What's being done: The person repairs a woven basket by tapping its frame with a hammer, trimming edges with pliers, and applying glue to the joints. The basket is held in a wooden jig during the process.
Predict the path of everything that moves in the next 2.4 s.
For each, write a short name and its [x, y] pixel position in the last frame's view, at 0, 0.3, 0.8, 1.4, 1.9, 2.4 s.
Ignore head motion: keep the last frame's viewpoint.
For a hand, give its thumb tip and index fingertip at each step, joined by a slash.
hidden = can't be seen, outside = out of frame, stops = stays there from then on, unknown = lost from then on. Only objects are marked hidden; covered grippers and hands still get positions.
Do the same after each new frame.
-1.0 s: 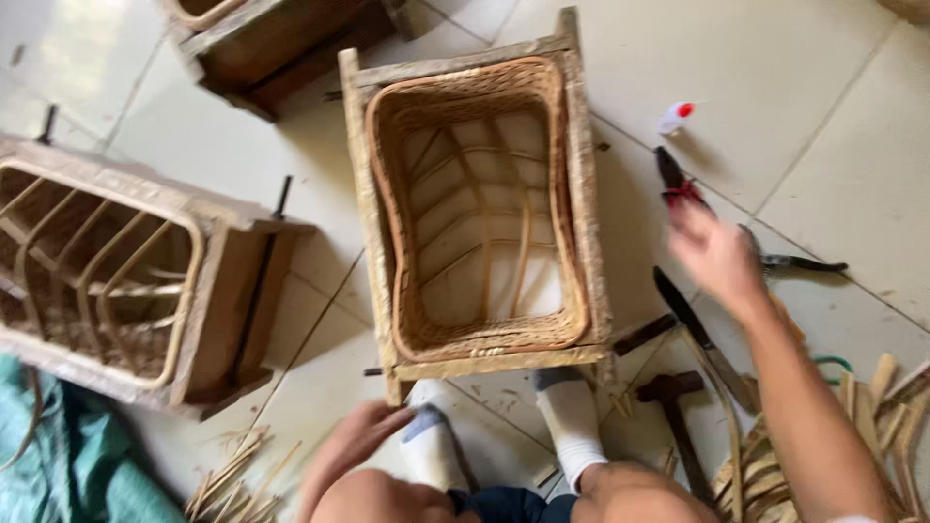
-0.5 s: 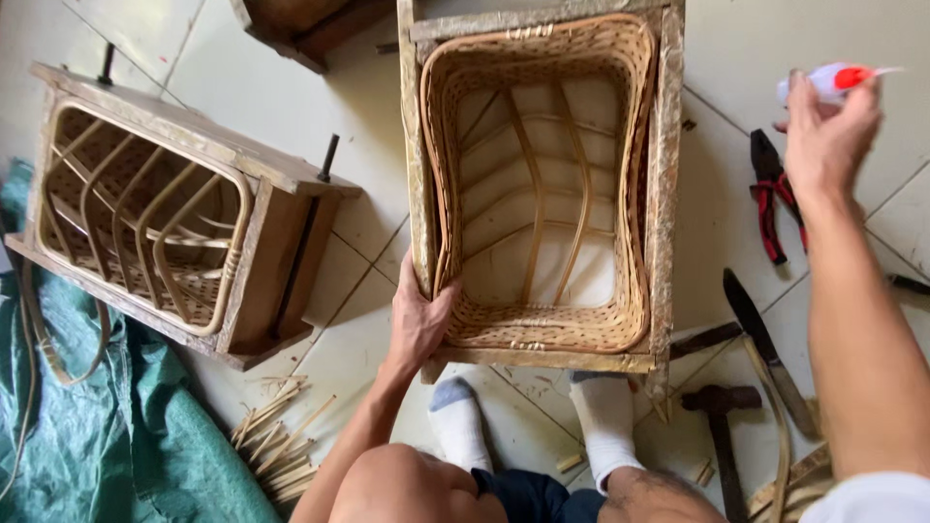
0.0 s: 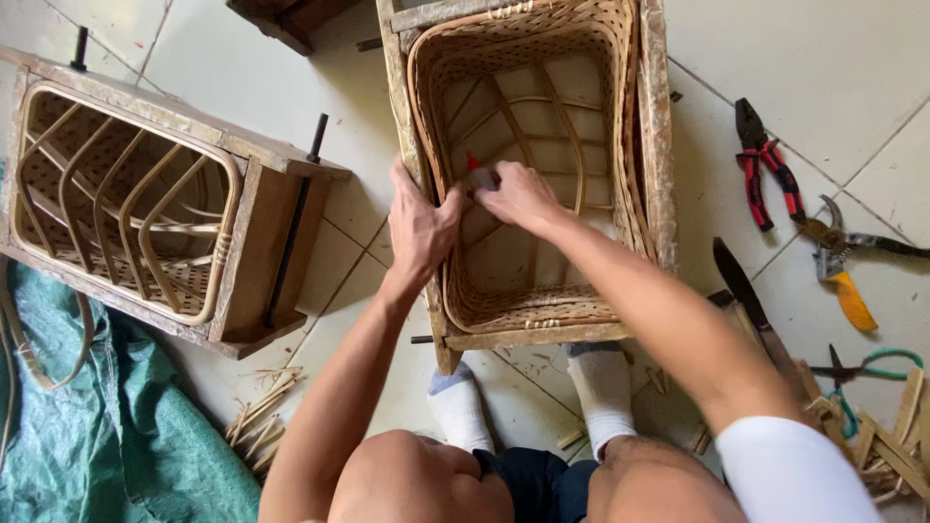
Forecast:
small white glue bottle with red cap: [481, 176] [472, 168] [463, 162] [471, 206] [482, 247] [490, 270]
right hand: [482, 196]/[499, 193] [480, 187]/[495, 187] [473, 181]/[487, 186] [485, 222]/[494, 224] [500, 260]/[511, 266] [508, 283]/[517, 284]

